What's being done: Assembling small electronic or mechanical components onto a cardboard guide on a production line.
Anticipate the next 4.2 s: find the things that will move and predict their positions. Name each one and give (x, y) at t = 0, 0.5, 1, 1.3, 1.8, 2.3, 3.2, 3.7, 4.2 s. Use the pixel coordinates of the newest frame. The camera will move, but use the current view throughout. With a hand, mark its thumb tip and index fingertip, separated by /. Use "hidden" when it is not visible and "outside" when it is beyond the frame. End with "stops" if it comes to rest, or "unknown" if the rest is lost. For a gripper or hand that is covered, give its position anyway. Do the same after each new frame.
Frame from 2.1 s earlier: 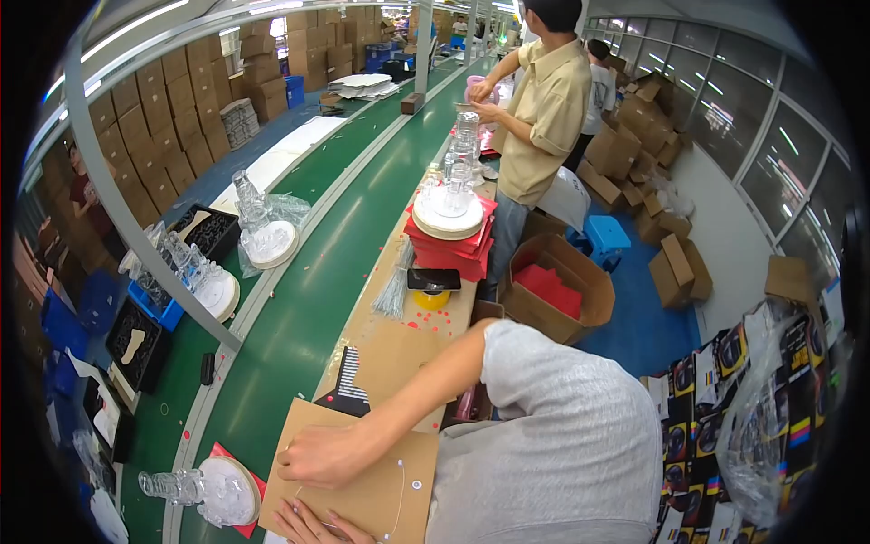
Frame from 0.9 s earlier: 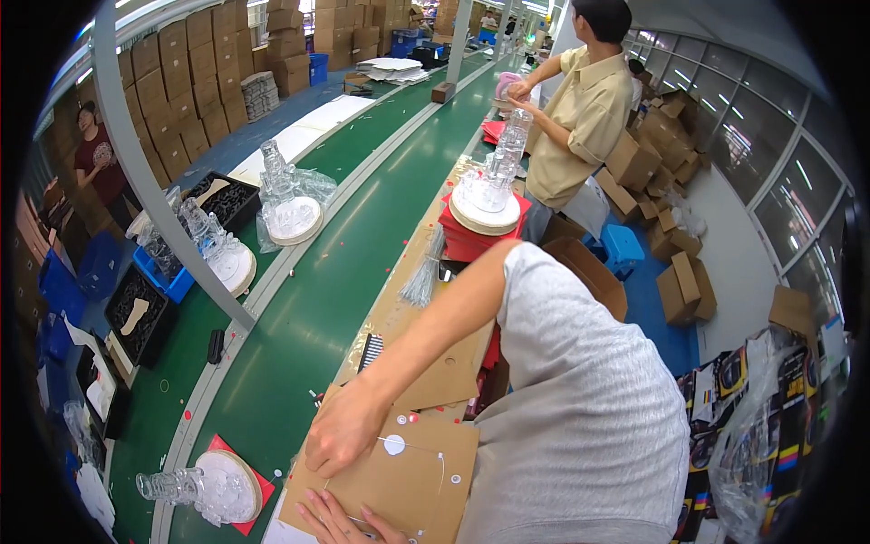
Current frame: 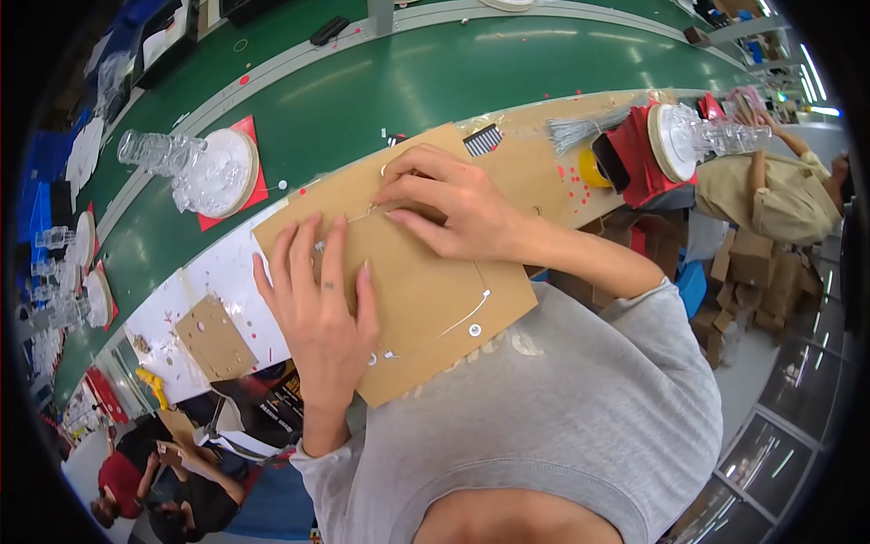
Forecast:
square brown and red cardboard guide: (397, 269) (404, 279) (422, 282) (425, 295) (428, 279) (426, 280) (414, 287) (410, 294) (416, 296)
thin silver twist tie: (469, 316) (469, 329) (483, 316) (412, 357) (434, 337) (434, 337) (438, 339) stops
left hand: (354, 271)/(340, 223) (363, 239)/(360, 228) (373, 237)/(349, 191) (359, 237)/(341, 195) (362, 226)/(343, 189) (359, 218)/(339, 189) (360, 228)/(340, 189) (346, 242)/(326, 210) (349, 251)/(338, 239)
right hand: (395, 216)/(385, 204) (395, 230)/(395, 218) (388, 221)/(392, 217) (374, 241)/(375, 220) (369, 224)/(370, 186) (369, 221)/(375, 185) (374, 228)/(382, 194) (370, 242)/(358, 234) (368, 242)/(372, 233)

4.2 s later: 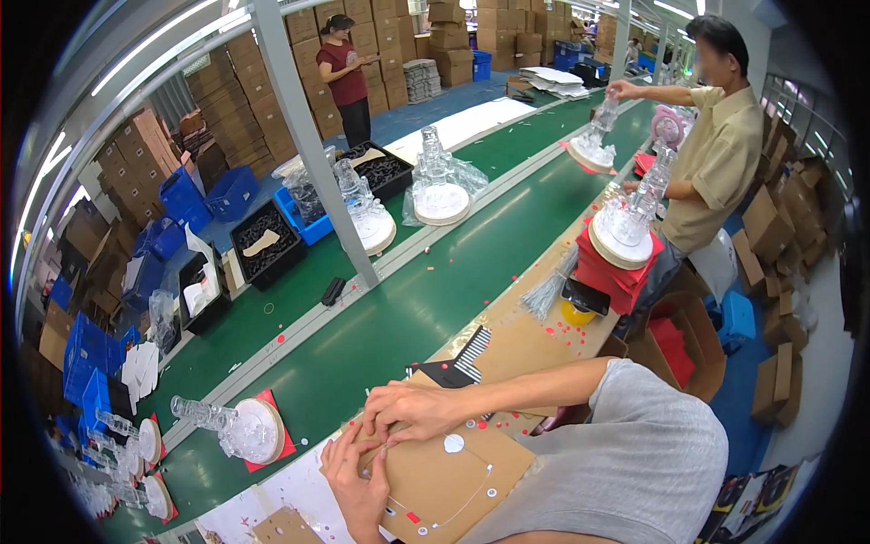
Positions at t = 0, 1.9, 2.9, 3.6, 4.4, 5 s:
square brown and red cardboard guide: (438, 472) (352, 370) (378, 345) stops
clear plastic tower with round white base: hidden (361, 317) (340, 331) stops
clear plastic tower with round white base: (364, 215) (364, 215) (364, 215) (363, 218) (413, 373) (344, 474)
right hand: (395, 446)/(396, 440) (353, 333)/(347, 325) (364, 204)/(361, 211) (344, 178)/(347, 167) (422, 349)/(417, 305) (437, 445)/(406, 423)

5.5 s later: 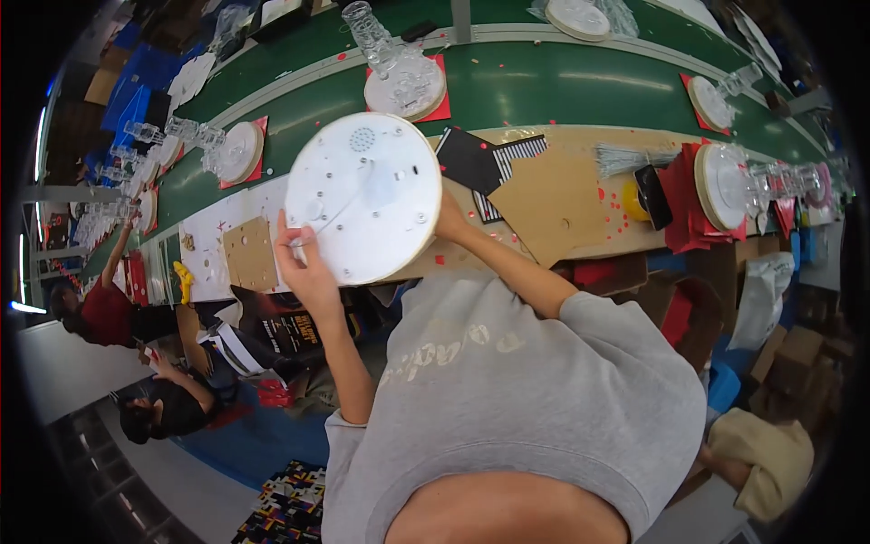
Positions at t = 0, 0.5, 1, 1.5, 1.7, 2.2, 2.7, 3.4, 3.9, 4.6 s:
clear plastic tower with round white base: (364, 197) (377, 187) (348, 194) (373, 185) (385, 168) (387, 183) (382, 170) (357, 171) (341, 184) (366, 187)
thin silver twist tie: (336, 215) (338, 211) (358, 217) (361, 210) (362, 207) (359, 221) (319, 226) (315, 216) (313, 210) (338, 221)
left hand: (299, 229)/(297, 230) (308, 231)/(309, 236) (329, 247)/(324, 246) (298, 216)/(295, 223) (295, 240)/(290, 258) (296, 241)/(304, 253) (297, 237)/(313, 252) (287, 228)/(298, 228) (273, 240)/(282, 231) (302, 251)/(326, 236)
right hand: (419, 212)/(414, 189) (395, 201)/(371, 171) (380, 162)/(354, 136) (378, 130)/(366, 111) (408, 125)/(404, 98) (409, 135)/(406, 107) (355, 246)/(326, 209) (335, 254)/(330, 239) (407, 152)/(396, 145) (447, 154)/(437, 144)

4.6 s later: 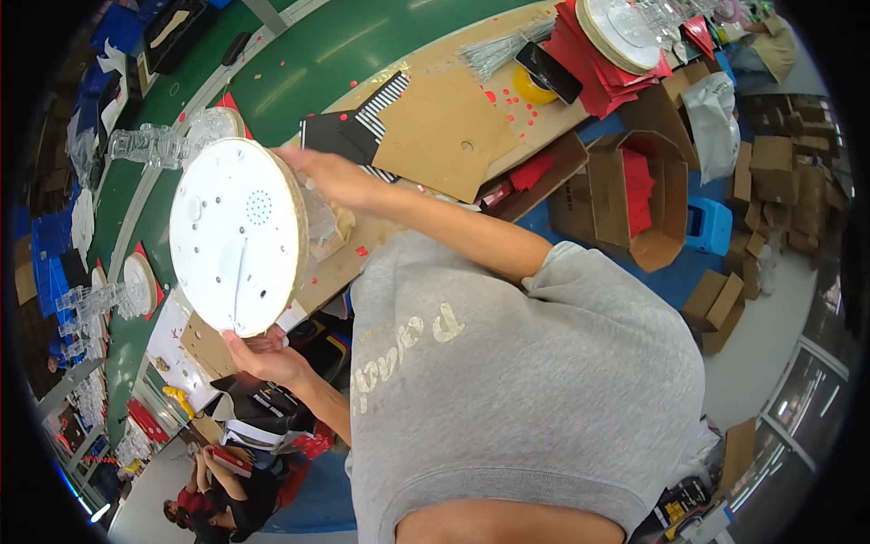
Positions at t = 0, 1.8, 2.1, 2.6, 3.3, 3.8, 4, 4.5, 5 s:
clear plastic tower with round white base: (242, 237) (299, 274) hidden hidden hidden hidden hidden hidden hidden
square brown and red cardboard guide: (442, 133) (270, 186) (273, 188) (273, 193) stops
left hand: (224, 332)/(239, 303) (230, 310)/(242, 298) (240, 307)/(236, 288) (239, 306)/(233, 289) (231, 298)/(237, 293) (225, 299)/(230, 287) (224, 301)/(232, 292) (229, 300)/(236, 292) (231, 303)/(237, 294)
right hand: (291, 159)/(288, 149) (322, 141)/(289, 147) (237, 176)/(218, 151) (246, 220)/(214, 191) (206, 147)/(216, 119) (223, 144)/(237, 123) (223, 146)/(250, 127) (219, 146)/(249, 131) (223, 156)/(226, 128)

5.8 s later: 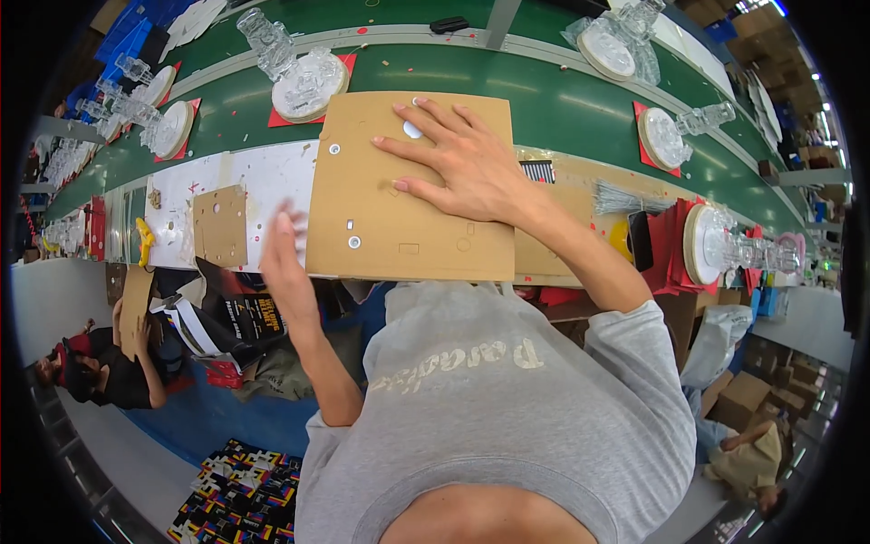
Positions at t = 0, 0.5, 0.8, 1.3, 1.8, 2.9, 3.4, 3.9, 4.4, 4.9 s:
left hand: (300, 221)/(304, 209) (388, 231)/(394, 170) (391, 237)/(409, 180) (426, 253)/(448, 189) (430, 273)/(443, 169) (424, 280)/(429, 187) (378, 229)/(385, 173) (380, 231)/(406, 186) (464, 224)/(446, 167) (487, 232)/(479, 170)
right hand: (403, 183)/(382, 140) (470, 116)/(472, 82) (484, 132)/(467, 142) (461, 143)/(473, 103) (471, 263)/(468, 198) (455, 246)/(447, 231) (469, 215)/(476, 170) (472, 220)/(470, 168) (479, 217)/(472, 171) (577, 185)/(598, 178)

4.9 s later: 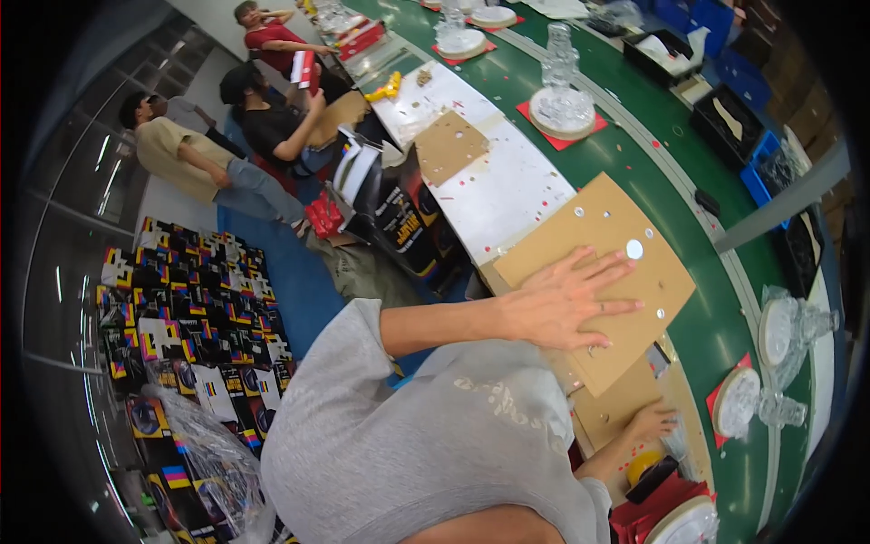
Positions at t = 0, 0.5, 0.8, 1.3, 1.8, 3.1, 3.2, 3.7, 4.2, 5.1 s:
thin silver twist tie: hidden hidden hidden hidden hidden (701, 392) (707, 393) (725, 403) (730, 402) (738, 400)
left hand: (604, 343)/(640, 303) (604, 344)/(639, 295) (611, 348)/(640, 290) (604, 353)/(640, 284) (573, 355)/(634, 309) (577, 348)/(604, 322) (576, 350)/(603, 323) (575, 353)/(601, 326) (576, 350)/(603, 323) (574, 345)/(605, 324)
right hand: (665, 398)/(681, 409) (680, 413)/(689, 416) (679, 413)/(682, 412) (691, 405)/(694, 403) (744, 373)/(749, 362) (641, 351)/(629, 326) (641, 356)/(627, 328) (635, 360)/(623, 336) (638, 360)/(627, 335) (629, 358)/(630, 332)

